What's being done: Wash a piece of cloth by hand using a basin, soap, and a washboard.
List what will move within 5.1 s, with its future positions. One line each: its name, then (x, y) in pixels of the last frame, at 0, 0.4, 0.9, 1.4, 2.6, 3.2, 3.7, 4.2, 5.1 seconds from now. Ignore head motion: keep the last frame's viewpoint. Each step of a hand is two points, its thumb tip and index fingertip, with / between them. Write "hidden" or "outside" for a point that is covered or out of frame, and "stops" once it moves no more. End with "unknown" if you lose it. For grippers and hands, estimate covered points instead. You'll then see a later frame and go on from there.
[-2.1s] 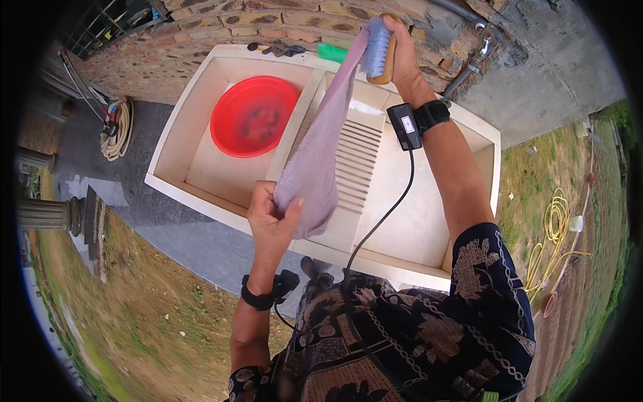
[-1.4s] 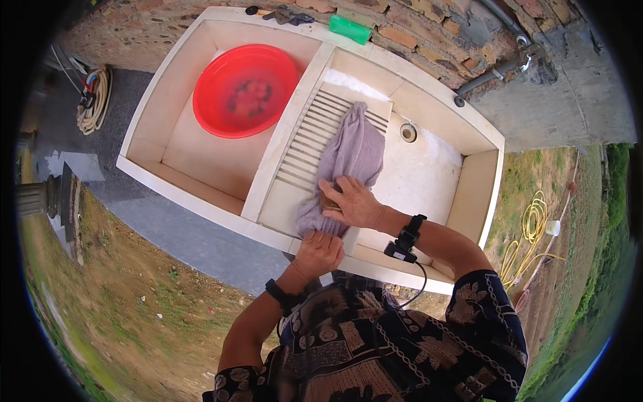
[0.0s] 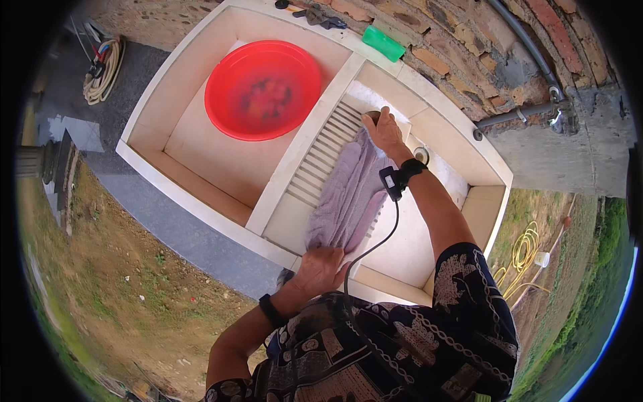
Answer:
light purple cloth: (349, 193) (374, 193) (380, 197) (404, 236) (454, 224) (471, 181) (389, 202) (375, 211) (341, 196)
wooden scrub brush: (375, 125) (392, 215) (432, 223) (433, 244) (508, 231) (525, 144) (456, 181) (398, 137) (364, 132)
left hand: (345, 250)/(337, 247) (349, 165)/(341, 158) (330, 165)/(323, 167) (398, 245)/(400, 234) (405, 221)/(396, 189) (391, 225)/(374, 202) (385, 286)/(378, 281) (345, 263)/(338, 238) (324, 264)/(322, 243)
right hand: (369, 119)/(388, 118) (386, 225)/(392, 198) (434, 205)/(424, 195) (442, 226)/(418, 215) (531, 221)/(517, 190) (545, 126)/(531, 111) (462, 158)/(457, 158) (389, 120)/(399, 115) (348, 129)/(368, 112)

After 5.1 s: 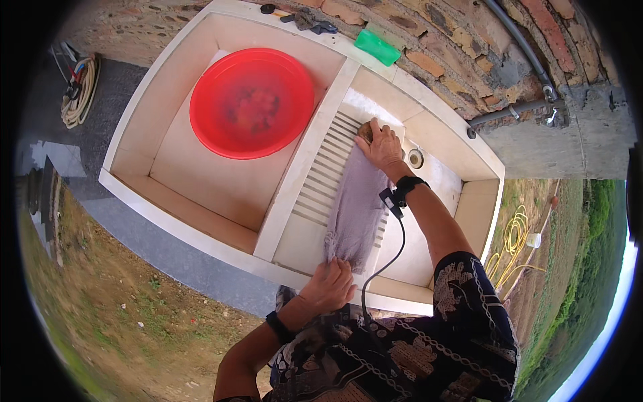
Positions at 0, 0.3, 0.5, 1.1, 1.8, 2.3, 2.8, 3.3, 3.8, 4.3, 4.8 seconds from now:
light purple cloth: (358, 206) (349, 187) (355, 194) (348, 199) (342, 185) (357, 185) (364, 187) (378, 183) (424, 173) (315, 181) (195, 53)
wooden scrub brush: (370, 136) (341, 217) (371, 132) (360, 119) (341, 201) (347, 185) (352, 177) (374, 124) (386, 118) (391, 111) (391, 111)
left hand: (349, 278)/(344, 258) (340, 276)/(334, 257) (346, 271)/(341, 251) (345, 271)/(339, 254) (339, 280)/(333, 264) (348, 274)/(344, 256) (356, 268)/(352, 250) (377, 266)/(369, 244) (391, 240)/(396, 227) (261, 184)/(271, 174) (147, 69)/(153, 58)
right hand: (354, 134)/(371, 115) (327, 237)/(332, 197) (352, 139)/(367, 120) (340, 131)/(356, 113) (326, 216)/(332, 182) (346, 201)/(355, 168) (357, 187)/(365, 157) (395, 111)/(400, 109) (425, 126)/(436, 112) (357, 174)/(357, 158) (233, 54)/(251, 40)

